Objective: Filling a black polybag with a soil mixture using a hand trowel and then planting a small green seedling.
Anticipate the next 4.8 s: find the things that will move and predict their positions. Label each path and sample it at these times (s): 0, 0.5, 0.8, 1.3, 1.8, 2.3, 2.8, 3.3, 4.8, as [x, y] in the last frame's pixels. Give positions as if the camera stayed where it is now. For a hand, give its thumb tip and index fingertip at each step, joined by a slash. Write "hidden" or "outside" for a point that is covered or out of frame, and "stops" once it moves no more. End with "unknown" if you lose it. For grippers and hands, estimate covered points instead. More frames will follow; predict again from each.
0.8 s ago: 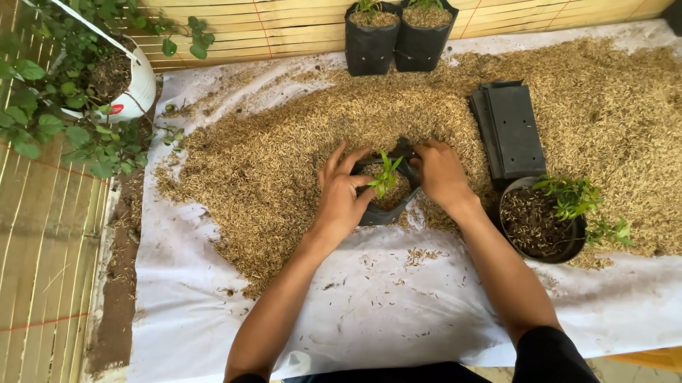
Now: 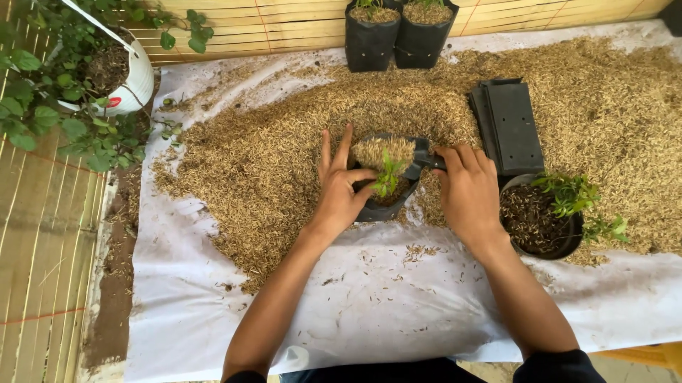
black hand trowel: [410, 156] [471, 122] [443, 145] [433, 133] [444, 158] [426, 129] [428, 139] [441, 152] [432, 173]
left hand: [378, 187]/[382, 180] [369, 188]/[375, 168] [365, 182]/[368, 169] [365, 197]/[362, 185] [385, 210]/[376, 191] [391, 214]/[370, 182] [389, 222]/[369, 180] [380, 218]/[374, 191] [389, 228]/[340, 167]
right hand: [437, 173]/[437, 151] [446, 155]/[450, 130] [409, 173]/[403, 148] [400, 153]/[396, 140] [415, 182]/[410, 160] [392, 154]/[390, 141] [396, 170]/[393, 156] [407, 174]/[399, 158] [446, 200]/[446, 185]

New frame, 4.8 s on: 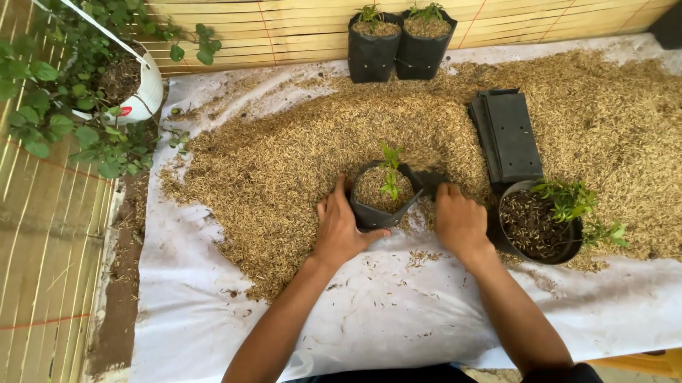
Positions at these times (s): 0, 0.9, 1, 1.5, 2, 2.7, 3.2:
black hand trowel: [433, 182] [449, 168] [443, 173] [441, 159] [478, 133] [443, 150] [437, 139]
left hand: [391, 236]/[343, 176] [394, 205]/[383, 181] [392, 202]/[385, 179] [384, 200]/[382, 185] [374, 197]/[380, 182] [396, 218]/[378, 186] [399, 227]/[367, 193]
right hand: [446, 209]/[446, 194] [475, 196]/[473, 173] [472, 205]/[468, 180] [463, 192]/[464, 166] [438, 162]/[440, 141] [411, 178]/[407, 157] [408, 167]/[404, 157]

